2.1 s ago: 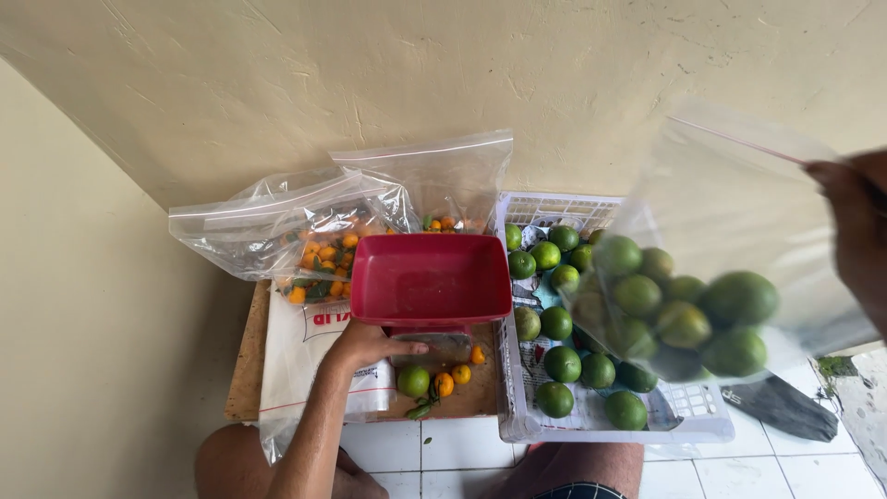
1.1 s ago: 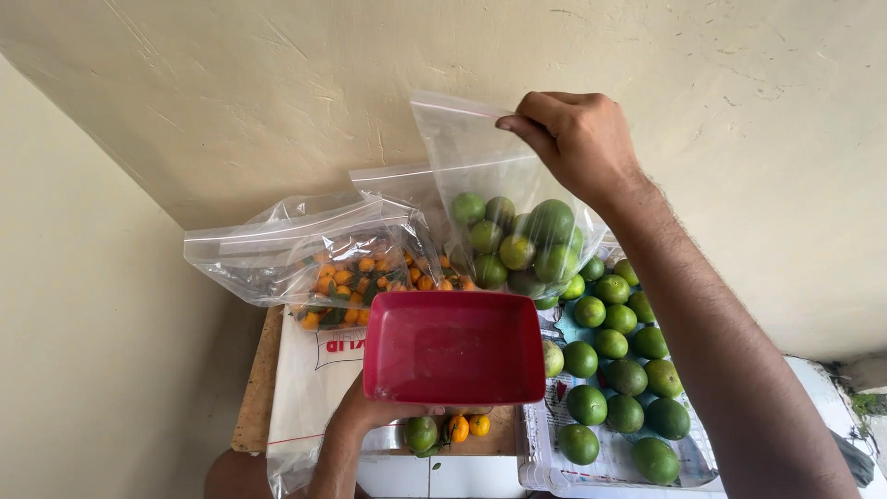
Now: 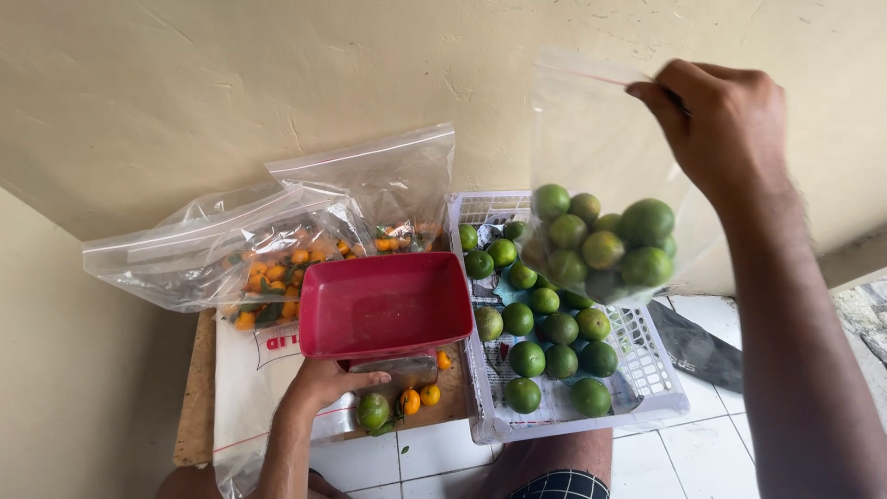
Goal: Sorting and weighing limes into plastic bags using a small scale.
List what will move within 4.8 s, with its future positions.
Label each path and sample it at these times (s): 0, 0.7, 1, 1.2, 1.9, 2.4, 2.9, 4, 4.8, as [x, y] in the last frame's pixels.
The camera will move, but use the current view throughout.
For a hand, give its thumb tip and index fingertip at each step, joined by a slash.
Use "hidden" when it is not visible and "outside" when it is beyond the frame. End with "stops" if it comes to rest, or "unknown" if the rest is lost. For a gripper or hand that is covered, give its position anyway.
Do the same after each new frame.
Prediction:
clear zip bag filled with green limes: [607, 208] [614, 266] [574, 242] [548, 239] [536, 261] [547, 284] [547, 284] [547, 284] [598, 211]
left hand: [389, 378]/[374, 344] [393, 379]/[371, 331] [391, 379]/[372, 332] [389, 384]/[369, 331] [384, 404]/[349, 365] [509, 402]/[513, 366] [521, 379]/[525, 355] [596, 233]/[596, 164] [691, 81]/[649, 69]
right hand: [629, 84]/[659, 104] [650, 150]/[680, 173] [596, 143]/[620, 161] [567, 151]/[582, 158] [542, 206]/[558, 207] [578, 343]/[582, 325] [574, 360]/[569, 354] [571, 357]/[568, 366] [572, 363]/[570, 377]

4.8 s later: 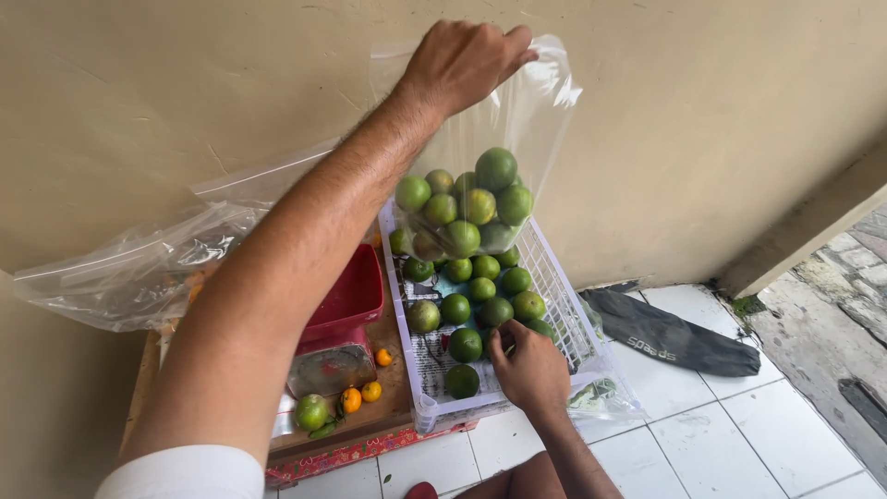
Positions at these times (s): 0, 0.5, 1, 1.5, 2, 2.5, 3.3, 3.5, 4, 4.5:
clear zip bag filled with green limes: [468, 173] [329, 243] [147, 334] outside outside [73, 467] [43, 374] [4, 381] [104, 363] [100, 384]
right hand: [493, 331]/[497, 347] [491, 331]/[495, 339] [389, 380]/[379, 363] [386, 379]/[383, 369] [379, 386]/[376, 375] outside/[222, 361] [87, 498]/[166, 337] [179, 481]/[178, 452] [238, 461]/[220, 454] [226, 455]/[221, 453]

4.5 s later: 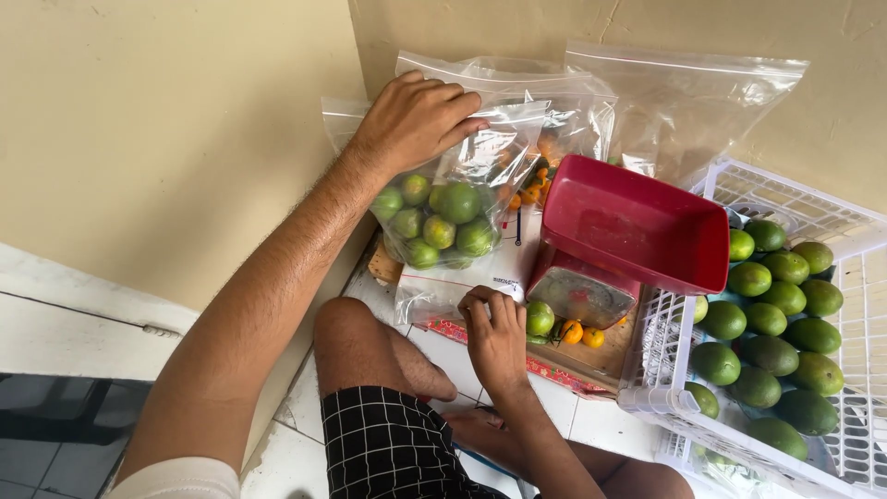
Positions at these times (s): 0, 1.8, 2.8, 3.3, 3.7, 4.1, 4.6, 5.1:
empty clear zip bag with red seal line: hidden [432, 460] [648, 463] [668, 412] [627, 359] [646, 348] [643, 335] [660, 347]
left hand: [484, 124]/[464, 113] [458, 156]/[458, 122] [551, 403]/[553, 317] [516, 362]/[523, 352] [535, 338]/[536, 321] [564, 355]/[570, 325] [558, 355]/[571, 326] [623, 388]/[633, 348]
right hand: [467, 308]/[467, 304] [584, 453]/[565, 448] [808, 465]/[755, 481] outside/[876, 409] [707, 393]/[732, 380] [594, 374]/[588, 356] [584, 382]/[600, 349] [616, 376]/[627, 357]

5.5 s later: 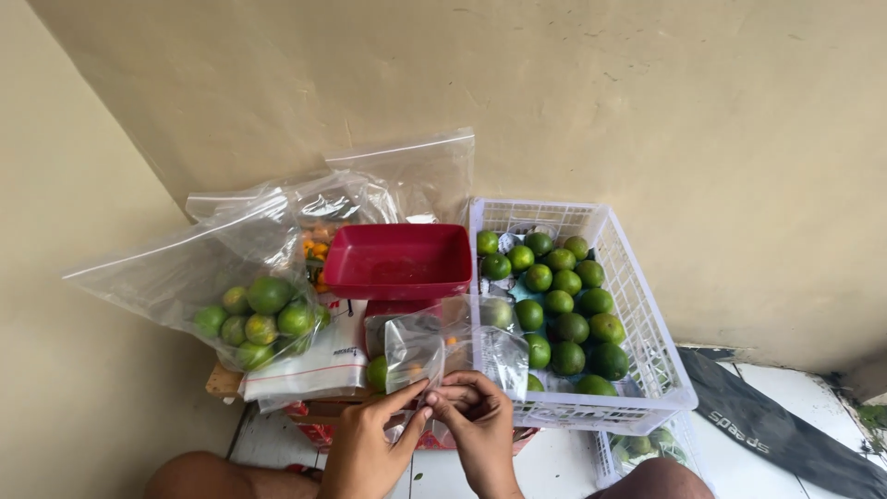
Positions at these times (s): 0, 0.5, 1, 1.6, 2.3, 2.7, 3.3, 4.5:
empty clear zip bag with red seal line: [450, 353] [429, 354] [394, 370] [427, 372] [379, 380] [377, 405] [324, 408] [349, 473]
left hand: [427, 411]/[427, 383] [392, 410]/[397, 401] [307, 378]/[317, 367] [362, 389]/[358, 370] [273, 367]/[261, 353] [302, 399]/[296, 385] [259, 416]/[214, 355] outside/[309, 419]
right hand: [429, 397]/[443, 383] [407, 403]/[412, 402] [375, 422]/[391, 451] [399, 399]/[408, 410] [407, 439]/[393, 374] [375, 425]/[378, 382] [379, 445]/[382, 375] [385, 468]/[394, 392]

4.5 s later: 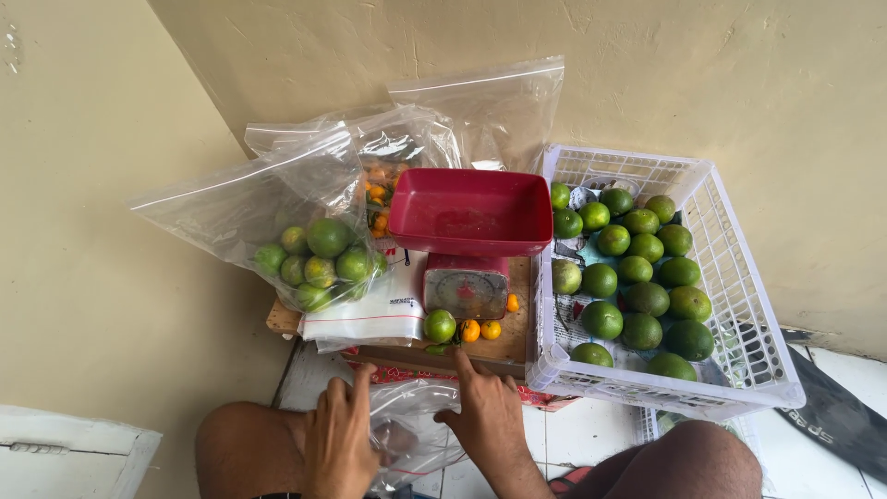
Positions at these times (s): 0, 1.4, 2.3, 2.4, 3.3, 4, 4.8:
empty clear zip bag with red seal line: [405, 423] [408, 408] [404, 382] [401, 384] [422, 380] [415, 363] [397, 384]
left hand: [380, 452]/[367, 367] [368, 423]/[363, 386] [396, 379]/[327, 393] [384, 363]/[332, 393] [372, 395]/[362, 407] [360, 372]/[341, 371] [343, 399]/[328, 357]
right hand: [439, 422]/[452, 350] [486, 400]/[459, 338] [491, 402]/[507, 310] [469, 408]/[490, 313] [497, 383]/[525, 309] [475, 362]/[528, 316] [468, 388]/[459, 331]

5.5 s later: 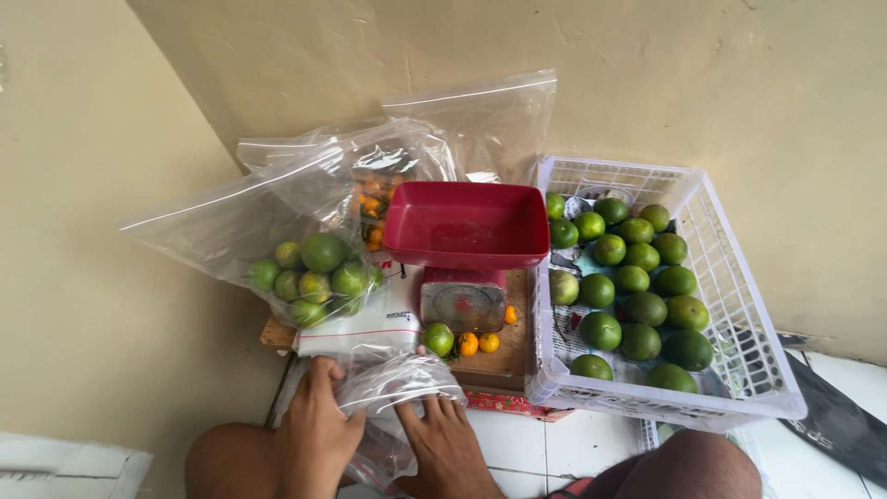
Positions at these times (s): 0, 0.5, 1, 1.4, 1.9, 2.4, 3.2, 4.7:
clear zip bag filled with green limes: [294, 244] [294, 244] [294, 244] [277, 250] [283, 233] stops
empty clear zip bag with red seal line: [391, 409] [361, 417] [323, 422] [248, 427] [236, 422] [289, 410] [340, 328] [373, 322]
left hand: [357, 408]/[338, 382] [330, 402]/[312, 379] [300, 406]/[287, 391] [198, 429]/[178, 422] [175, 435]/[151, 432] [233, 415]/[212, 411] [286, 344]/[284, 347] [343, 359]/[324, 346]
right hand: [403, 486]/[393, 384] [390, 452]/[379, 412] [362, 423]/[357, 403] [258, 351]/[240, 336] [255, 311]/[243, 285] [272, 356]/[264, 336] [411, 427]/[378, 406] [407, 408]/[392, 368]

